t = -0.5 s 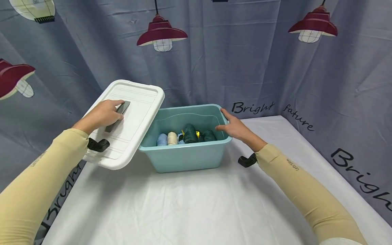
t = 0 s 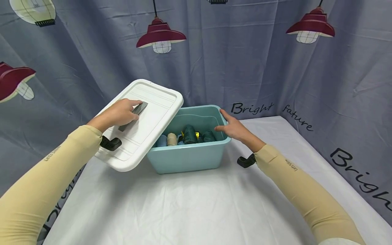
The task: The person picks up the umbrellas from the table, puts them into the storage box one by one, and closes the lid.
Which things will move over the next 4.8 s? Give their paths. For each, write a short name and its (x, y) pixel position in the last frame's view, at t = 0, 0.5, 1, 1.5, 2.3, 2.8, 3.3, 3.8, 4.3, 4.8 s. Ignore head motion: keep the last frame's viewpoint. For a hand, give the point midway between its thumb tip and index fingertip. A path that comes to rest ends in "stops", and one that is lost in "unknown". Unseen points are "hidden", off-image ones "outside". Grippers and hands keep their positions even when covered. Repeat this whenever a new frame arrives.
white storage box lid with gray handle: (134, 122) (150, 124) (162, 124) (172, 124) (178, 129) (177, 128) (178, 127) (179, 127) (181, 126) (182, 125)
left hand: (144, 109) (162, 111) (174, 112) (183, 113) (188, 120) (175, 117) (149, 131) (151, 127) (151, 124) (153, 121)

